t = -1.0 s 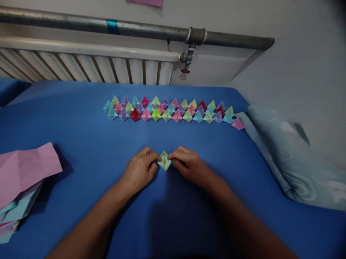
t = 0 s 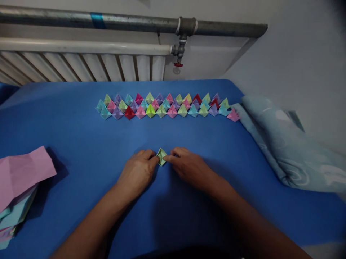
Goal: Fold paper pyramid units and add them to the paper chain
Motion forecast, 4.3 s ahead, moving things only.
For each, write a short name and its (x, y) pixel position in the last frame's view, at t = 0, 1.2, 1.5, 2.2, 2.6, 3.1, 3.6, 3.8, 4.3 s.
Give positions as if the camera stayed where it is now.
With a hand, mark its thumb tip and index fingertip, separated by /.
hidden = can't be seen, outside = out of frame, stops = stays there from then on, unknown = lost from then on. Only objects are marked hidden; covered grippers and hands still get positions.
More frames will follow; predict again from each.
left hand: (155, 162)/(158, 163) (157, 166)/(161, 166) (147, 162)/(156, 164) (148, 162)/(152, 158) (148, 162)/(155, 155) (148, 161)/(155, 154) stops
right hand: (173, 162)/(164, 162) (174, 150)/(170, 151) (176, 151)/(169, 149) (174, 160)/(162, 153) (164, 157)/(162, 154) (157, 156)/(157, 157) (158, 160)/(156, 158) (160, 160)/(158, 158) (159, 160)/(158, 161)

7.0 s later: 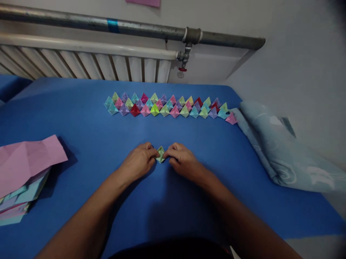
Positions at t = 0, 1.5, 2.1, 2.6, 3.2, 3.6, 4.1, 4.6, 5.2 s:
light green folded paper unit: (161, 155) (161, 153) (161, 153) (162, 153) (161, 153) (161, 152) (162, 154) (162, 153) (167, 147)
left hand: (152, 157)/(159, 158) (154, 160)/(159, 156) (151, 159)/(159, 158) (154, 153)/(156, 152) (158, 151)/(155, 154) (158, 151)/(155, 154) (157, 151)/(155, 154) (152, 147)/(153, 147) (154, 148)/(153, 147)
right hand: (171, 157)/(161, 159) (167, 160)/(161, 156) (170, 159)/(161, 155) (173, 150)/(168, 150) (163, 148)/(163, 152) (163, 148)/(164, 151) (165, 150)/(164, 149) (167, 161)/(163, 160) (171, 156)/(171, 158)

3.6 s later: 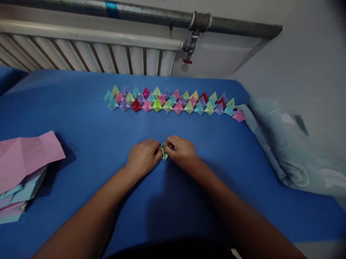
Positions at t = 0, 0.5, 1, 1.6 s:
light green folded paper unit: (164, 151) (164, 153) (165, 153) (171, 146)
left hand: (161, 150)/(157, 153) (160, 150)/(157, 153) (154, 146)/(155, 146) (156, 147)/(155, 146)
right hand: (166, 147)/(166, 151) (168, 149)/(167, 148) (170, 161)/(166, 160) (174, 156)/(174, 158)

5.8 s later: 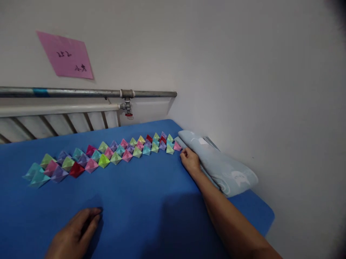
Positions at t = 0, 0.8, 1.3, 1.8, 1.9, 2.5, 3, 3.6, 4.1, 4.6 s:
pink paper sheet: hidden outside outside outside outside (118, 205) (122, 203) (120, 206) (118, 208) (117, 205)
right hand: (183, 153)/(180, 155) (163, 184)/(160, 186) (119, 224)/(118, 229) (117, 224)/(112, 228) (117, 225)/(112, 229) (135, 191)/(130, 193) (127, 197)/(131, 183) (117, 209)/(119, 197) (121, 209)/(123, 199) (122, 216)/(122, 201)

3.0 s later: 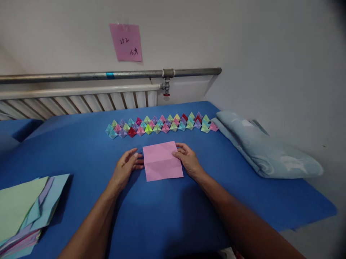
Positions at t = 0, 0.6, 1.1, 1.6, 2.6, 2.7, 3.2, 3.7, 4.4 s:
pink paper sheet: (162, 160) (162, 161) (160, 162) (159, 161) (157, 154) (156, 156) (157, 161) (154, 160) (151, 169)
left hand: (139, 154)/(138, 148) (145, 162)/(146, 157) (146, 162)/(145, 158) (148, 163)/(146, 158) (142, 162)/(143, 160) (142, 164)/(144, 163) (149, 169)/(151, 163) (143, 165)/(145, 162) (136, 169)/(145, 168)
right hand: (171, 152)/(172, 145) (164, 158)/(164, 152) (168, 158)/(167, 154) (168, 162)/(167, 155) (175, 157)/(168, 156) (174, 159)/(168, 159) (170, 166)/(166, 167) (176, 166)/(169, 166) (170, 178)/(167, 179)

